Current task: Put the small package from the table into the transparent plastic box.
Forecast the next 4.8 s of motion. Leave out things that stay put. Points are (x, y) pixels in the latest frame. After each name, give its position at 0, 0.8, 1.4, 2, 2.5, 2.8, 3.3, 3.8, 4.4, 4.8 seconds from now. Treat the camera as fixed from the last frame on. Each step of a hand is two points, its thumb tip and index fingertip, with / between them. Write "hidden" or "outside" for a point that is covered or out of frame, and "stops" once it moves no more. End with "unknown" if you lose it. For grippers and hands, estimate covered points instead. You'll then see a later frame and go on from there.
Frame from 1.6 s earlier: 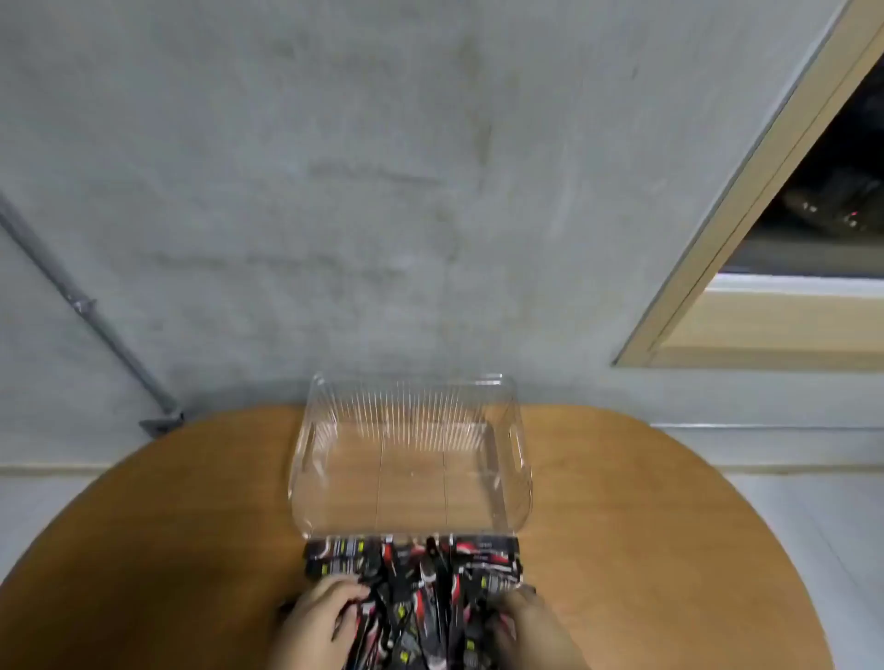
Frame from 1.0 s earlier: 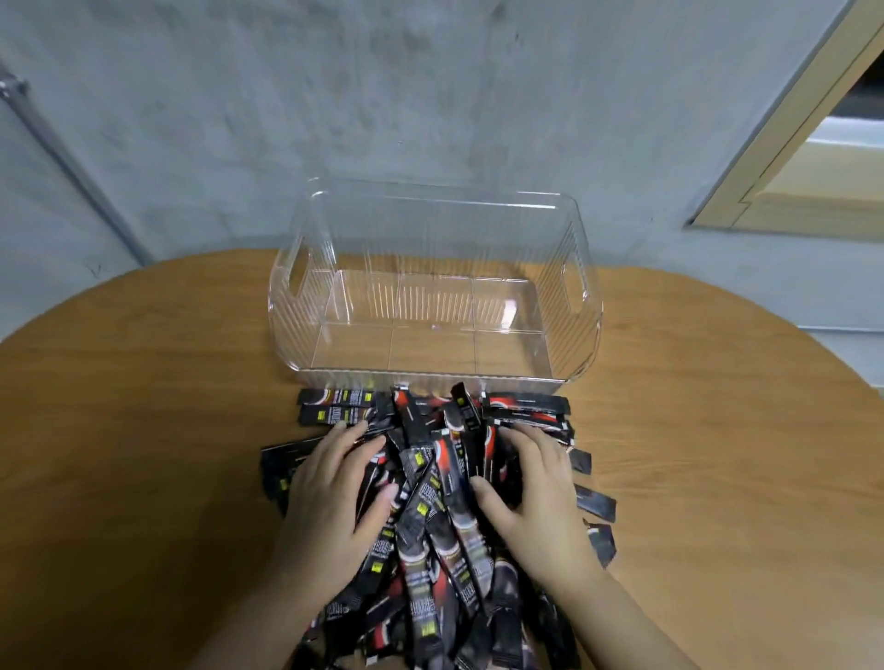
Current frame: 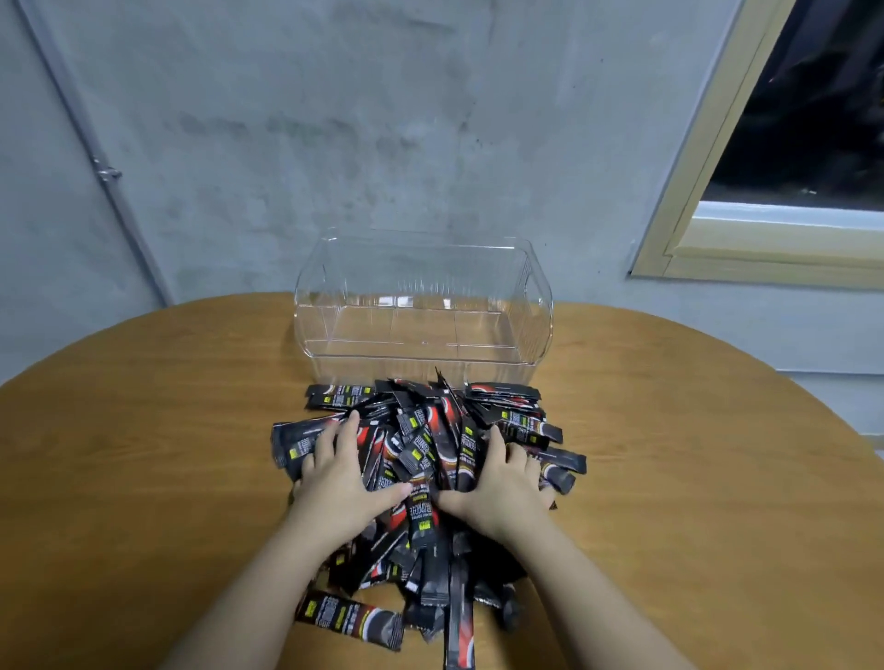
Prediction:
pile of black and red stick packets: (425, 497) (418, 481) (423, 447) (418, 488) (414, 508) (417, 509) (416, 493) (414, 484) (408, 519) (411, 514)
left hand: (410, 480)/(351, 405) (352, 435)/(353, 368) (388, 269)/(337, 244) (373, 364)/(383, 358) (393, 458)/(376, 393) (395, 479)/(381, 401) (348, 446)/(374, 400) (370, 324)/(375, 273) (363, 483)/(307, 411) (371, 476)/(346, 418)
right hand: (431, 492)/(496, 422) (496, 439)/(493, 432) (448, 311)/(468, 322) (471, 403)/(463, 370) (422, 493)/(463, 406) (433, 484)/(456, 404) (464, 427)/(457, 404) (436, 324)/(458, 303) (429, 452)/(508, 413) (424, 461)/(482, 421)

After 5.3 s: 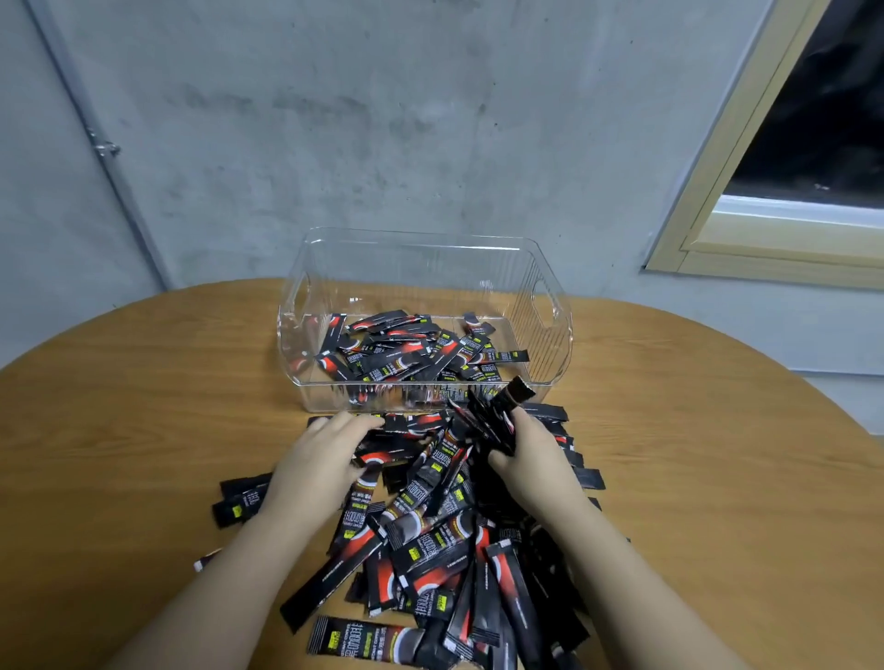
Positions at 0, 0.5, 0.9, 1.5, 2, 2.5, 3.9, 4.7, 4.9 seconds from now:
pile of black and red stick packets: (435, 511) (444, 502) (450, 532) (461, 533) (452, 499) (450, 495) (444, 411) (441, 491) (439, 491)
left hand: (366, 452)/(382, 404) (417, 286)/(418, 260) (411, 360)/(411, 336) outside/(462, 538) (426, 559)/(408, 451) (451, 541)/(388, 432) (410, 300)/(409, 295) (414, 519)/(400, 419) (414, 570)/(415, 430)
right hand: (488, 450)/(497, 412) (453, 328)/(476, 306) (465, 392)/(486, 351) outside/(517, 517) (491, 549)/(539, 458) (463, 519)/(541, 453) (498, 330)/(506, 332) (484, 484)/(525, 403) (460, 535)/(485, 420)

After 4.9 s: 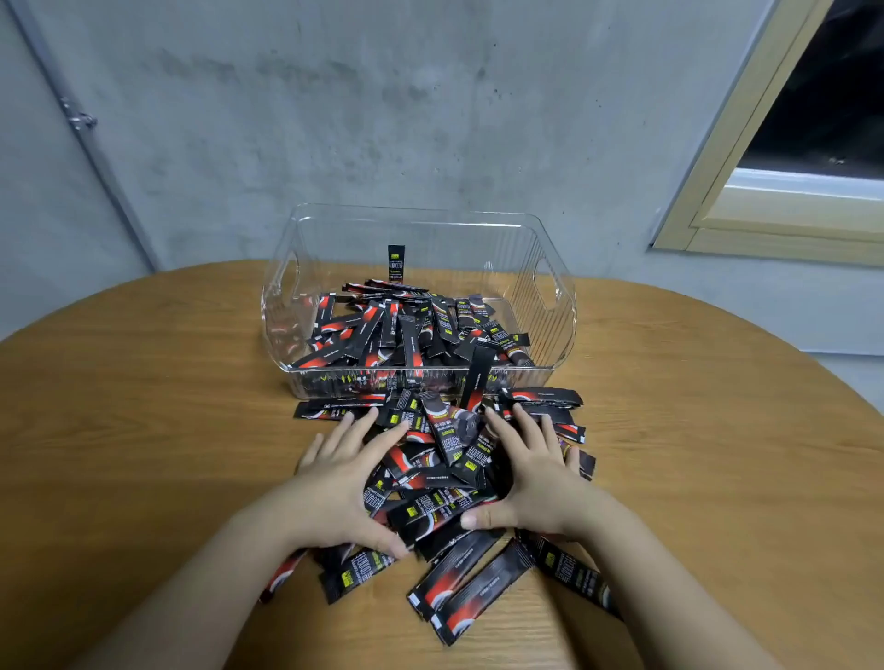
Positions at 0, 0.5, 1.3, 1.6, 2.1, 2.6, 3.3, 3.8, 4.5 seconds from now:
pile of black and red stick packets: (435, 481) (444, 457) (460, 362) (462, 470) (444, 475) (453, 469) (452, 413) (443, 313) (415, 333)
left hand: (408, 563)/(410, 417) (407, 476)/(428, 426) (429, 290)/(436, 278) (438, 319)/(440, 297) (418, 465)/(386, 386) (442, 489)/(406, 401) (424, 417)/(416, 381) (434, 290)/(422, 280) (359, 506)/(366, 440)
right hand: (456, 527)/(483, 406) (474, 472)/(474, 419) (516, 299)/(514, 291) (523, 316)/(526, 297) (478, 445)/(516, 381) (466, 476)/(499, 395) (505, 403)/(508, 382) (470, 252)/(506, 251) (561, 581)/(570, 457)

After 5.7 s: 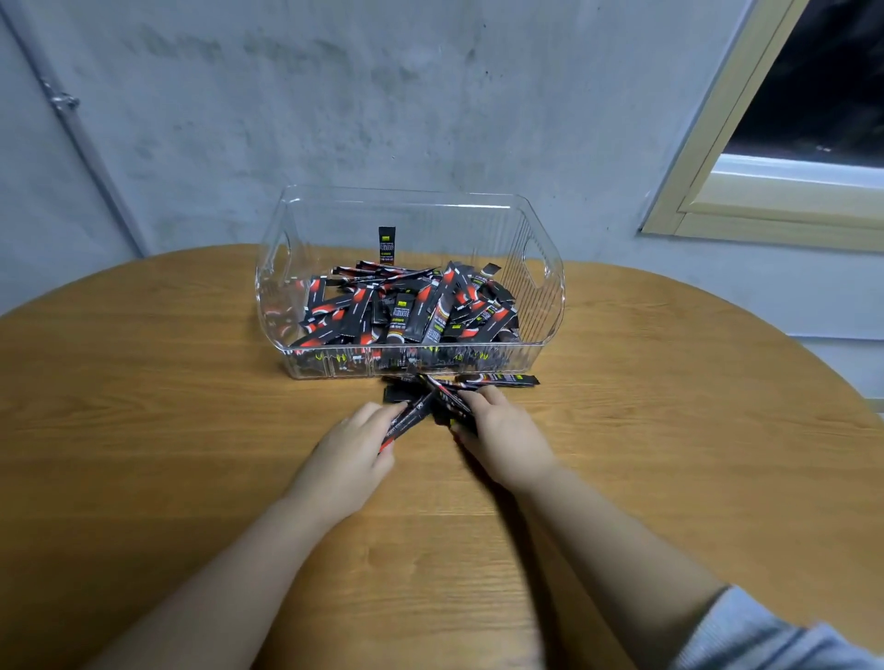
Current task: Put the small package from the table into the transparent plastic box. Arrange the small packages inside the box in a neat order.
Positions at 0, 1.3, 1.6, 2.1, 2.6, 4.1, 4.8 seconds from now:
transparent plastic box: (409, 285) (409, 285) (409, 285) (412, 291) (413, 358) (405, 430) (393, 434)
pile of black and red stick packets: (409, 315) (409, 315) (409, 315) (409, 315) (409, 315) (416, 465) (454, 459)
left hand: (393, 434)/(410, 392) (430, 417)/(437, 382) (396, 349)/(396, 333) (360, 336)/(354, 314) (350, 424)/(347, 391) (362, 408)/(335, 386) (432, 408)/(422, 376)
right hand: (453, 420)/(461, 383) (467, 408)/(470, 396) (470, 346)/(466, 342) (471, 339)/(477, 338) (482, 424)/(502, 425) (524, 442)/(503, 398) (562, 421)/(532, 405)

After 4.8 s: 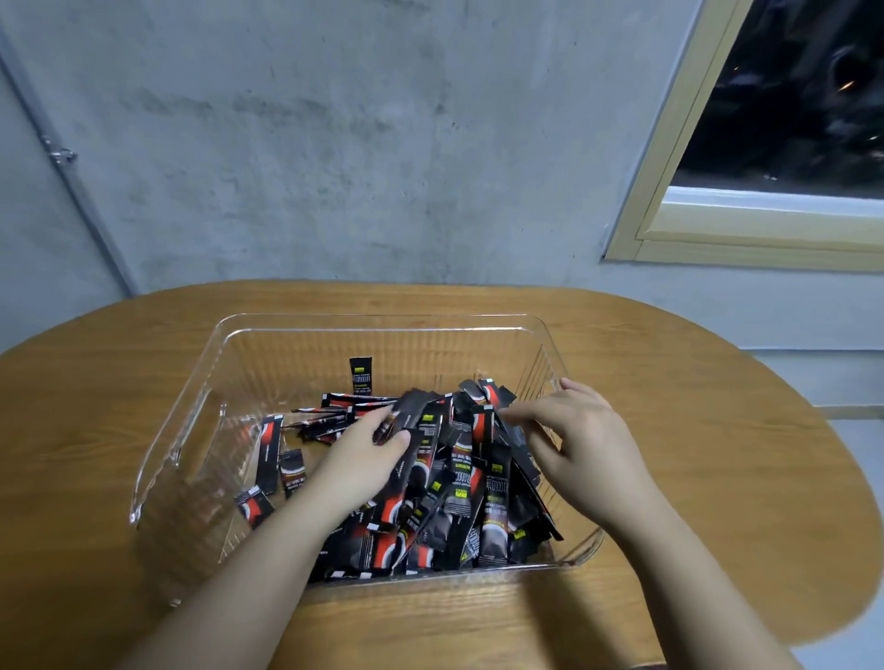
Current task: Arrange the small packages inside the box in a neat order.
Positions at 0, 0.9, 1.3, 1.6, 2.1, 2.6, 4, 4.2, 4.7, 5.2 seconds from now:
pile of black and red stick packets: (435, 477) (464, 472) (427, 479) (416, 481) (426, 480) (445, 470) (449, 475) (453, 475) (472, 475) (483, 474)
left hand: (409, 426)/(400, 397) (502, 448)/(495, 413) (403, 463)/(403, 413) (376, 570)/(370, 454) (330, 515)/(363, 457) (409, 477)/(364, 451) (370, 500)/(361, 476) (398, 466)/(385, 444) (390, 499)/(418, 480) (381, 419)/(351, 367)
right hand: (523, 430)/(497, 416) (536, 431)/(517, 430) (477, 505)/(490, 467) (477, 475)/(460, 460) (521, 465)/(487, 443) (540, 458)/(517, 442) (426, 444)/(434, 429) (430, 452)/(441, 457) (434, 486)/(427, 460) (378, 515)/(396, 466)

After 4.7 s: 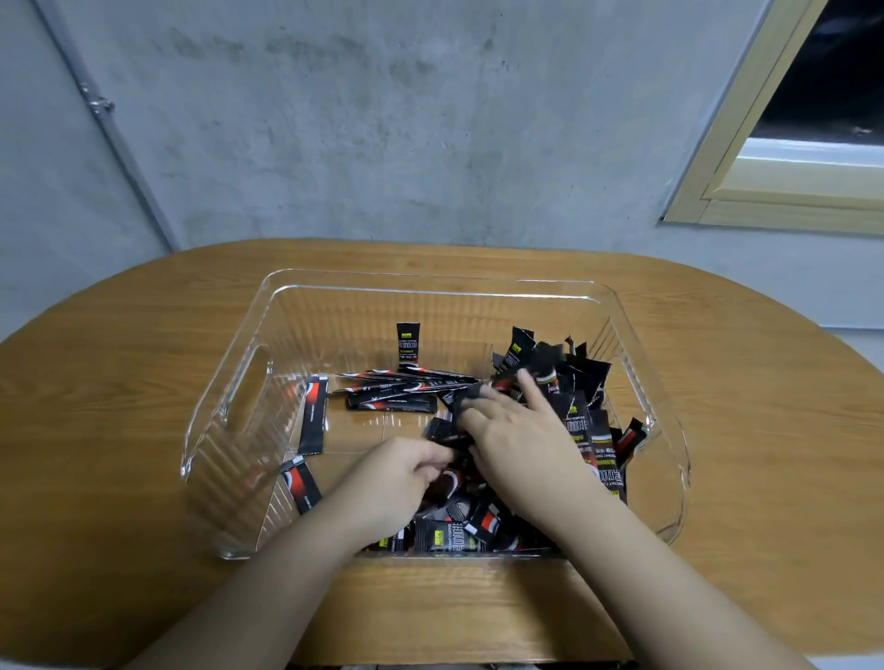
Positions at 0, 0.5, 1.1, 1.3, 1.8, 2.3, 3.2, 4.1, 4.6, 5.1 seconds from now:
pile of black and red stick packets: (511, 446) (524, 445) (525, 445) (525, 443) (525, 457) (523, 461) (528, 464) (539, 455) stops
left hand: (428, 466)/(456, 449) (420, 384)/(389, 330) (437, 400)/(431, 371) (445, 398)/(445, 382) (453, 426)/(471, 427) (405, 452)/(418, 437) (435, 462)/(459, 441) (380, 390)/(405, 373) (386, 434)/(398, 420) (432, 465)/(430, 446)
right hand: (474, 456)/(466, 429) (417, 483)/(434, 434) (420, 470)/(439, 432) (435, 452)/(460, 442) (461, 374)/(456, 373) (418, 433)/(437, 398) (475, 428)/(451, 408) (469, 432)/(459, 417) (467, 432)/(455, 417) (483, 437)/(456, 415)

